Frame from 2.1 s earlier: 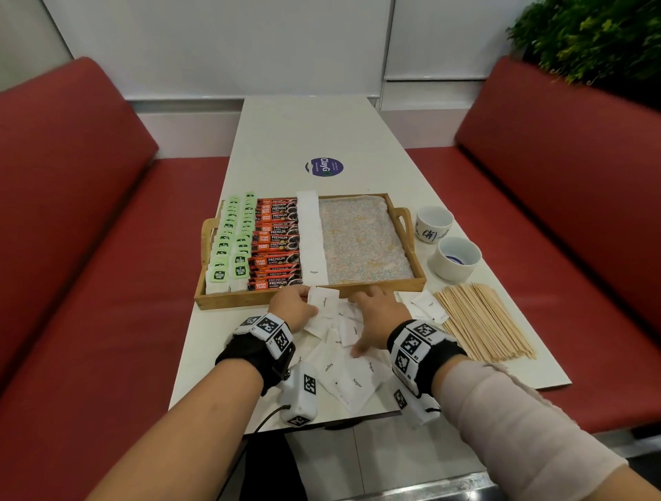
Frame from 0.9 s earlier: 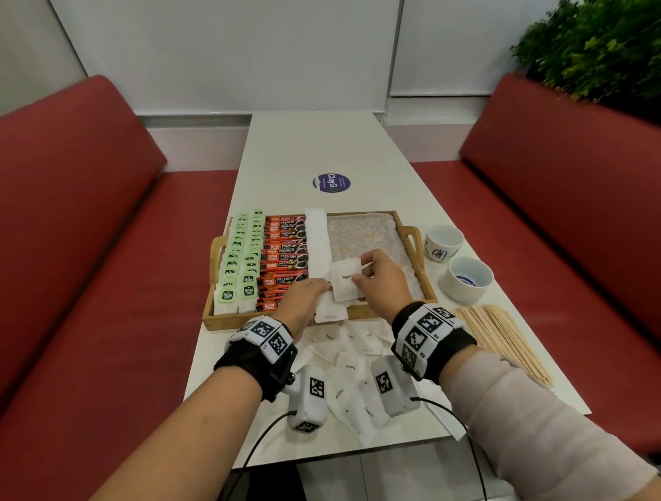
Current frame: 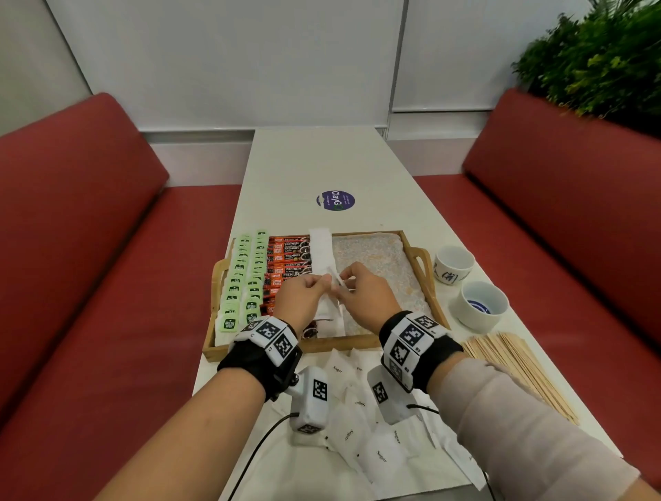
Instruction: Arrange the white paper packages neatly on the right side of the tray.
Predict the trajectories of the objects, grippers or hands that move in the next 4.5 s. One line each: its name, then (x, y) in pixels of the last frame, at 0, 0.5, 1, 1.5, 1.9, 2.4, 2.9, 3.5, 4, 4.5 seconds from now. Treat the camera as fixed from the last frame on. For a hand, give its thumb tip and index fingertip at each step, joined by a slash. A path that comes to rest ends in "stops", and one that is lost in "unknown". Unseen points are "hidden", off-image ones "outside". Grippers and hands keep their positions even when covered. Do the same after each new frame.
white sugar packet: (336, 279) (343, 292) (329, 313) (328, 320) stops
white sugar packet: (324, 286) (295, 271) (294, 278) (293, 282) (313, 285) (343, 287) (344, 274) (349, 232) (340, 236) (340, 239)
white sugar packet: hidden hidden hidden hidden hidden (305, 287) (304, 252) (303, 220) (305, 225) (309, 227)
left hand: (328, 274)/(333, 286) (282, 273)/(288, 284) (280, 280)/(283, 286) (280, 284)/(284, 293) (299, 283)/(305, 293) (299, 280)/(316, 285) (331, 269)/(332, 269) (302, 232)/(312, 219) (303, 233)/(311, 221) (309, 237)/(278, 209)
right hand: (330, 280)/(341, 277) (347, 297)/(348, 295) (337, 314)/(345, 319) (338, 317)/(343, 317) (331, 279)/(333, 281) (350, 279)/(350, 284) (350, 276)/(357, 277) (361, 237)/(357, 234) (353, 240)/(351, 235) (344, 226)/(351, 229)

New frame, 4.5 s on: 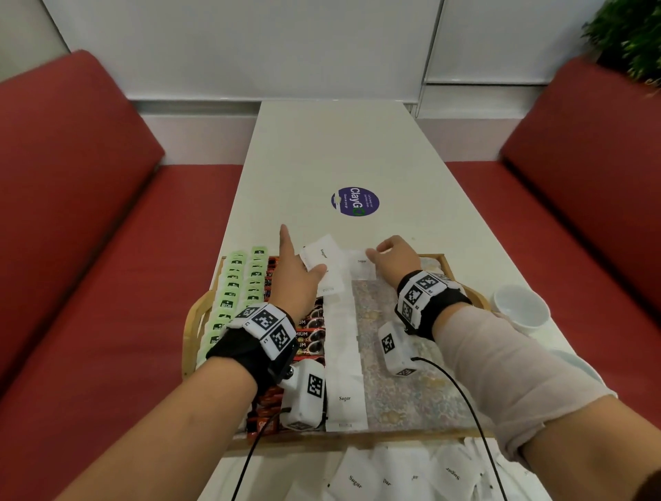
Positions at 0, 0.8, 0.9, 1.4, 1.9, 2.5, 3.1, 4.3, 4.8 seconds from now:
white sugar packet: (322, 255) (368, 244) (371, 257) (365, 270) (364, 276) (364, 276) hidden hidden hidden
white sugar packet: (330, 279) (333, 280) (333, 280) (328, 278) (330, 275) (359, 256) (365, 275) (366, 280) (366, 280)
left hand: (322, 268)/(281, 226) (320, 269)/(307, 232) (321, 266)/(306, 230) (319, 265)/(311, 234) (324, 262)/(314, 235) (320, 252)/(316, 242) (316, 254)/(315, 242) (335, 359)/(338, 345) outside/(342, 493)
right hand: (368, 248)/(377, 251) (383, 241)/(378, 235) (385, 249)/(380, 242) (374, 259)/(375, 253) (358, 248)/(361, 255) (371, 257)/(378, 264) (371, 272)/(377, 275) (373, 366)/(386, 365) outside

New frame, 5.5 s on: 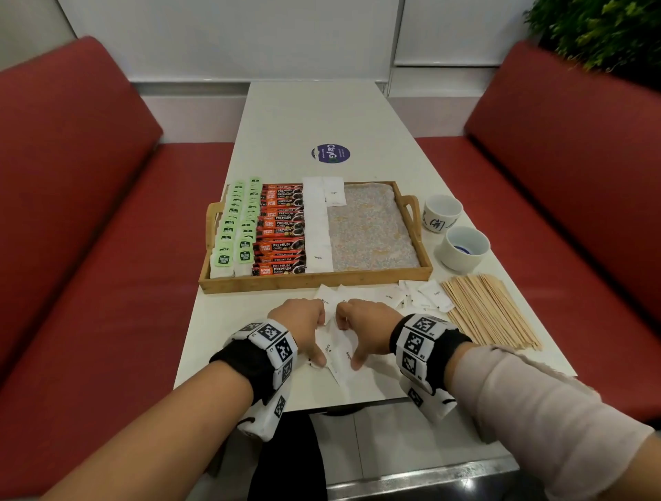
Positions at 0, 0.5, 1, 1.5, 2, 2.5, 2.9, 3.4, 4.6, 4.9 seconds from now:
white sugar packet: hidden hidden hidden hidden (270, 323) (280, 311) (288, 254) (307, 195) (334, 196) (335, 199)
white sugar packet: hidden hidden (338, 302) (303, 289) (251, 296) (252, 302) hidden hidden (293, 183) (293, 181)
left hand: (324, 363)/(321, 323) (323, 358)/(317, 328) (330, 324)/(335, 300) (313, 297)/(315, 285) (246, 290)/(245, 268) (237, 289)/(260, 294) (275, 268)/(282, 266) (296, 188)/(302, 195) (290, 186)/(295, 165) (292, 185)/(288, 161)
right hand: (351, 369)/(343, 328) (343, 355)/(339, 327) (340, 311)/(340, 298) (309, 307)/(313, 286) (293, 316)/(278, 313) (285, 312)/(286, 304) (294, 251)/(288, 240) (315, 199)/(321, 202) (342, 204)/(343, 201) (342, 200)/(347, 204)

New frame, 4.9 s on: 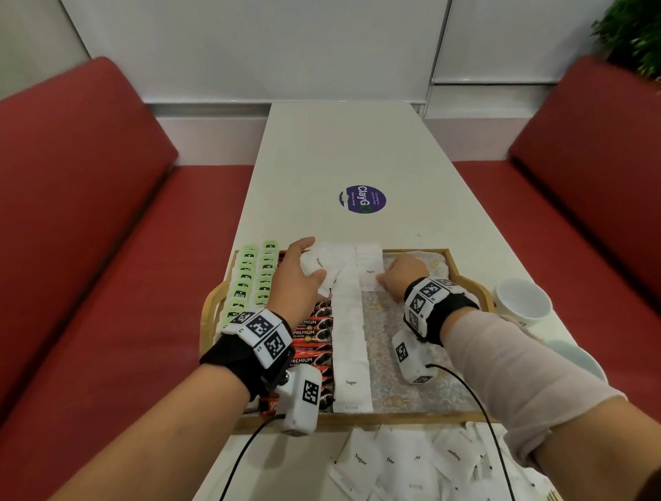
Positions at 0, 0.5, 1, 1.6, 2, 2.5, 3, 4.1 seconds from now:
white sugar packet: (320, 263) (340, 261) (378, 257) (373, 283) (372, 283) (378, 292) (378, 292) hidden
white sugar packet: hidden (348, 289) (338, 271) (334, 270) (335, 267) (353, 262) (366, 262) (373, 285)
left hand: (318, 270)/(314, 236) (347, 273)/(335, 250) (331, 275)/(325, 247) (328, 272)/(330, 252) (329, 264)/(327, 255) (354, 259)/(346, 264) (351, 268)/(363, 262) (339, 277)/(351, 270)
right hand: (380, 276)/(386, 280) (349, 263)/(352, 264) (396, 246)/(393, 248) (379, 266)/(382, 267) (378, 264)/(383, 262) (351, 236)/(358, 268) (367, 264)/(371, 261) (378, 287)/(387, 277)

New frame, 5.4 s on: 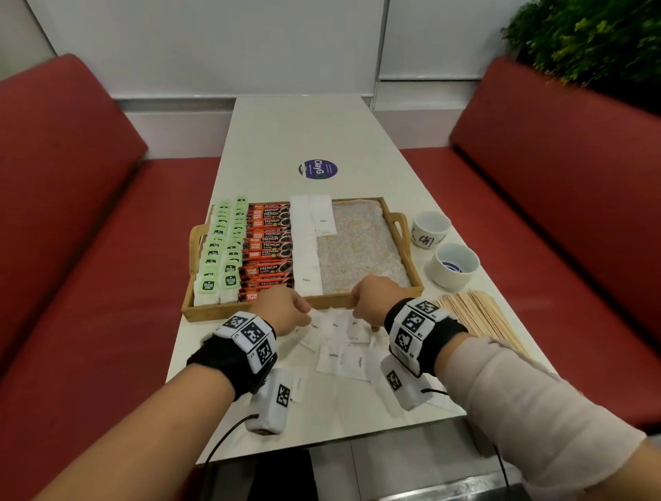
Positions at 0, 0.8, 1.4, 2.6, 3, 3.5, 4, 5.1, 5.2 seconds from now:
white sugar packet: hidden hidden hidden (319, 309) (314, 274) (313, 242) (329, 210) (318, 220) (318, 220)
left hand: (309, 316)/(308, 310) (309, 339)/(293, 327) (319, 341)/(305, 324) (327, 327)/(317, 312) (324, 287)/(319, 268) (309, 232)/(311, 231) (283, 202)/(288, 201) (291, 198)/(290, 204) (293, 198)/(292, 203)
right hand: (360, 308)/(352, 313) (354, 316)/(353, 328) (346, 328)/(342, 315) (323, 315)/(329, 311) (319, 269)/(325, 262) (325, 243)/(327, 251) (344, 225)/(343, 224) (306, 219)/(312, 218) (298, 217)/(306, 217)

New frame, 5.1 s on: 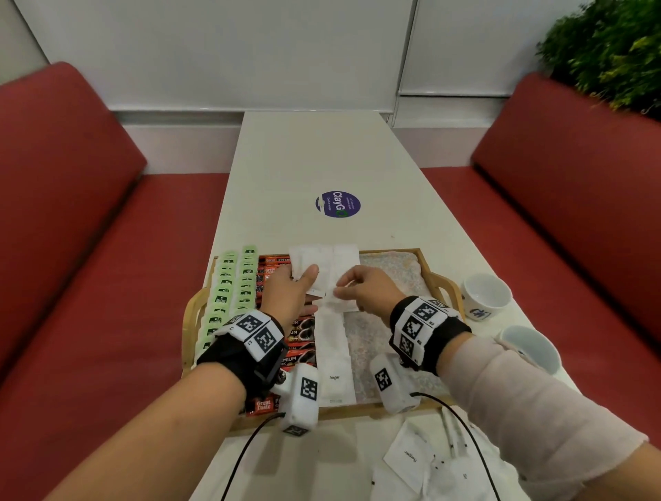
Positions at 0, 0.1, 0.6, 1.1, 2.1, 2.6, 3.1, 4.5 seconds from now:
white sugar packet: (320, 277) (323, 279) (353, 263) (358, 297) (360, 309) hidden hidden hidden
white sugar packet: hidden hidden (314, 266) (311, 269) (340, 286) (362, 301) (357, 308) (371, 334)
left hand: (314, 264)/(312, 267) (318, 264)/(316, 268) (311, 264)/(317, 258) (306, 264)/(309, 258) (338, 278)/(328, 280) (327, 274)/(321, 271) (321, 273)/(317, 271) (401, 413)/(395, 397)
right hand: (333, 289)/(341, 288) (323, 289)/(334, 288) (356, 275)/(366, 278) (369, 307)/(373, 307) (343, 289)/(353, 295) (370, 309)/(378, 310) (366, 313)/(371, 314) (454, 438)/(456, 432)

